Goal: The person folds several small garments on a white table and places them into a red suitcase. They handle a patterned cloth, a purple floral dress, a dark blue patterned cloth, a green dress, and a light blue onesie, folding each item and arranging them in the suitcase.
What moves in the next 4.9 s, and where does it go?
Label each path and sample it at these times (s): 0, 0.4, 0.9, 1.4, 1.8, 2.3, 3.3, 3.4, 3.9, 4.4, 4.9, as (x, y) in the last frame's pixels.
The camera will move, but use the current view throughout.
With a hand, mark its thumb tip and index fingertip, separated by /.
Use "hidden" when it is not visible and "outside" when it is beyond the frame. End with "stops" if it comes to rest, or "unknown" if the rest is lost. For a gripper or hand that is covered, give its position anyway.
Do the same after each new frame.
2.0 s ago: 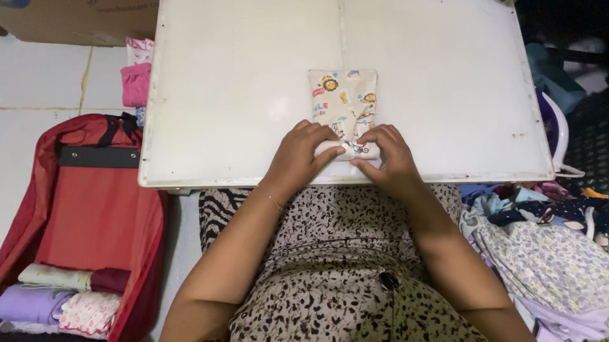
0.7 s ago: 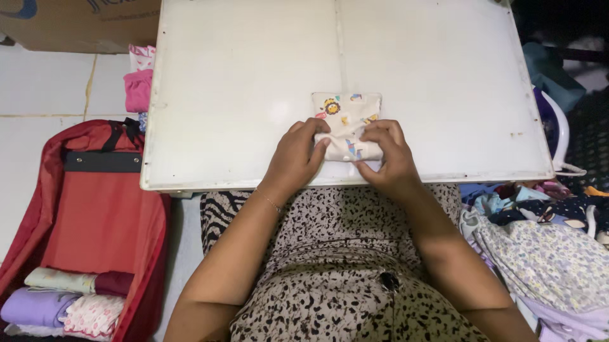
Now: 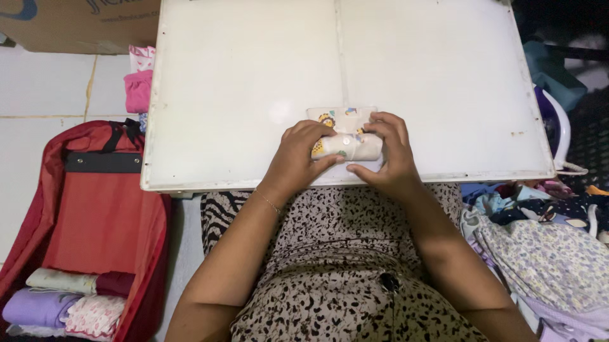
cream animal-print cloth: (345, 136) (347, 137) (350, 142) (349, 146) (348, 146) (345, 159) (321, 188) (303, 188) (192, 211) (52, 263) (38, 324)
left hand: (342, 162)/(333, 136) (339, 151)/(333, 126) (332, 138)/(336, 132) (348, 170)/(343, 132) (341, 163)/(338, 130) (333, 158)/(330, 143) (332, 191)/(325, 171) (316, 185)/(309, 166) (210, 192)/(198, 173) (77, 244)/(53, 244) (50, 308)/(14, 326)
right hand: (352, 168)/(369, 127) (359, 156)/(364, 136) (355, 163)/(362, 129) (356, 160)/(360, 141) (349, 169)/(367, 122) (353, 177)/(364, 119) (330, 175)/(323, 150) (321, 177)/(316, 147) (224, 210)/(216, 171) (164, 243)/(135, 209) (140, 262)/(114, 241)

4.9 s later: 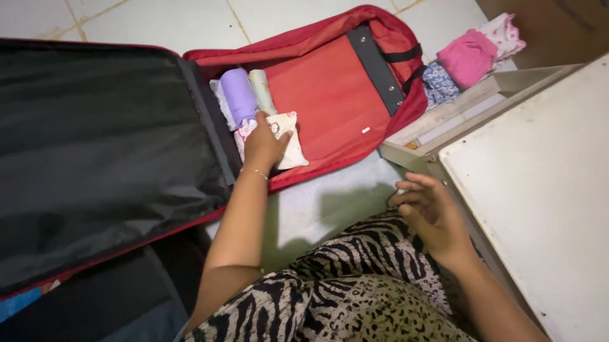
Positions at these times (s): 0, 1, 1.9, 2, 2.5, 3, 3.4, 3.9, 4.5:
cream animal-print cloth: (285, 139) (281, 139) (288, 136) (289, 136) (299, 151) stops
left hand: (291, 133)/(266, 116) (293, 157)/(286, 123) (297, 150)/(290, 120) (296, 152)/(289, 119) (428, 149)/(435, 133) outside outside outside outside
right hand: (401, 209)/(407, 176) (380, 132)/(390, 102) (397, 153)/(401, 128) (402, 156)/(406, 131) (502, 212)/(512, 192) outside outside outside unknown

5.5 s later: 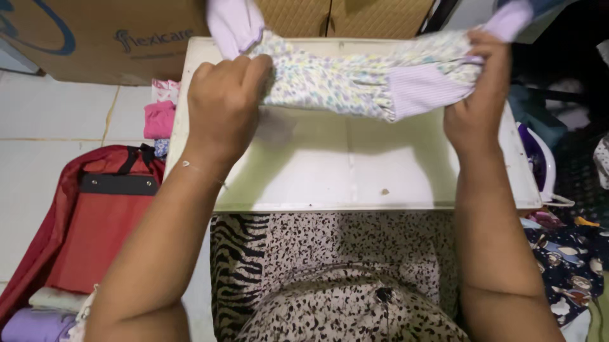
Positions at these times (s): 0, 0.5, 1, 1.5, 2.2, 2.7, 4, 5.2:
purple floral dress: (357, 78) (353, 115) (360, 109) (345, 119) (348, 118) (319, 119) (329, 120) (347, 127)
left hand: (260, 83)/(263, 77) (293, 157)/(294, 142) (275, 102)/(283, 103) (259, 163)/(253, 143) (296, 161)/(311, 151) (188, 126)/(197, 115) (252, 212)/(263, 190) (260, 110)/(253, 106)
right hand: (445, 69)/(466, 60) (447, 157)/(439, 141) (416, 153)/(417, 135) (418, 154)/(419, 136) (429, 154)/(427, 141) (456, 149)/(455, 142) (453, 154)/(453, 142) (457, 157)/(468, 156)

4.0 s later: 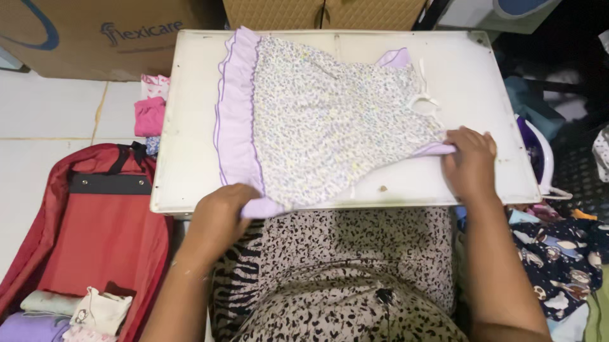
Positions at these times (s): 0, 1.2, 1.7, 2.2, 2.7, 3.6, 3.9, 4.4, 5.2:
purple floral dress: (324, 122) (340, 129) (347, 131) (345, 134) (358, 146) (346, 159) (347, 158) (345, 132) (349, 130)
left hand: (245, 216)/(256, 194) (253, 111)/(245, 107) (278, 84)/(282, 75) (287, 79)/(292, 72) (288, 118)/(289, 118) (255, 169)/(245, 146) (261, 164)/(222, 124) (258, 93)/(251, 59) (342, 42)/(353, 21)
right hand: (449, 154)/(449, 142) (453, 157)/(464, 156) (465, 130)/(473, 123) (435, 119)/(446, 91) (466, 128)/(465, 131) (446, 184)/(454, 167) (454, 196)/(454, 170) (440, 188)/(443, 180) (341, 230)/(333, 222)

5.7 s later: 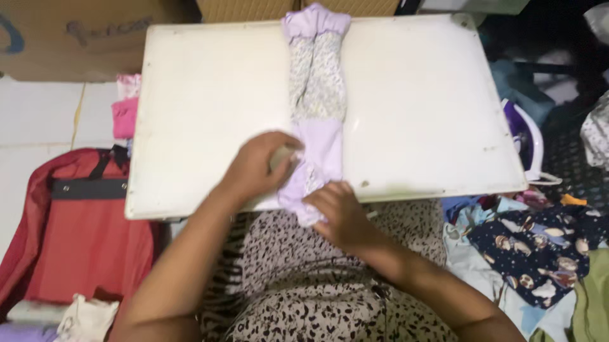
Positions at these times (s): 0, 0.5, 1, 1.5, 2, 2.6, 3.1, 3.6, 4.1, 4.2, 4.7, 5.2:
purple floral dress: (316, 114) (311, 119) (312, 117) (310, 116) (313, 119) (314, 115) (313, 114) (313, 113) (304, 116) (306, 117) (310, 120) (310, 125)
left hand: (292, 160)/(297, 150) (306, 209)/(306, 188) (305, 175)/(292, 158) (304, 178)/(303, 167) (315, 185)/(307, 167) (308, 155)/(299, 153) (307, 153)/(296, 151) (316, 168)/(304, 147) (315, 156)/(302, 151) (315, 153)/(299, 146) (320, 179)/(310, 147) (314, 163)/(306, 151)
right hand: (303, 215)/(303, 204) (317, 213)/(313, 192) (324, 182)/(329, 181) (322, 189)/(320, 173) (329, 179)/(327, 163) (326, 174)/(325, 161) (313, 171)/(314, 155) (316, 169)/(318, 146) (325, 166)/(317, 150) (315, 180)/(315, 151) (321, 170)/(325, 146) (320, 168)/(322, 149)

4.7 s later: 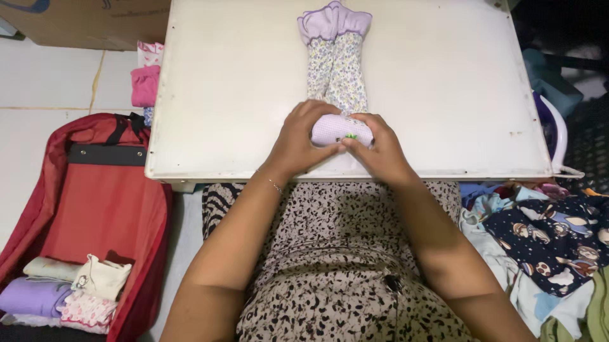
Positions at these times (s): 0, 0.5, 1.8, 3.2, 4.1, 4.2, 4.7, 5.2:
purple floral dress: (337, 87) (336, 93) (333, 104) (333, 117) (338, 121) (338, 122) (343, 126) (342, 126)
left hand: (344, 149)/(337, 115) (338, 132)/(330, 120) (341, 147)/(330, 126) (340, 145)/(327, 123) (340, 144)/(326, 116) (339, 143)/(326, 116) (346, 157)/(331, 114) (344, 150)/(328, 113)
right hand: (344, 141)/(349, 117) (344, 138)/(346, 119) (342, 151)/(348, 113) (337, 160)/(347, 111) (339, 157)/(361, 102) (339, 161)/(357, 104) (352, 137)/(357, 122) (345, 149)/(363, 102)

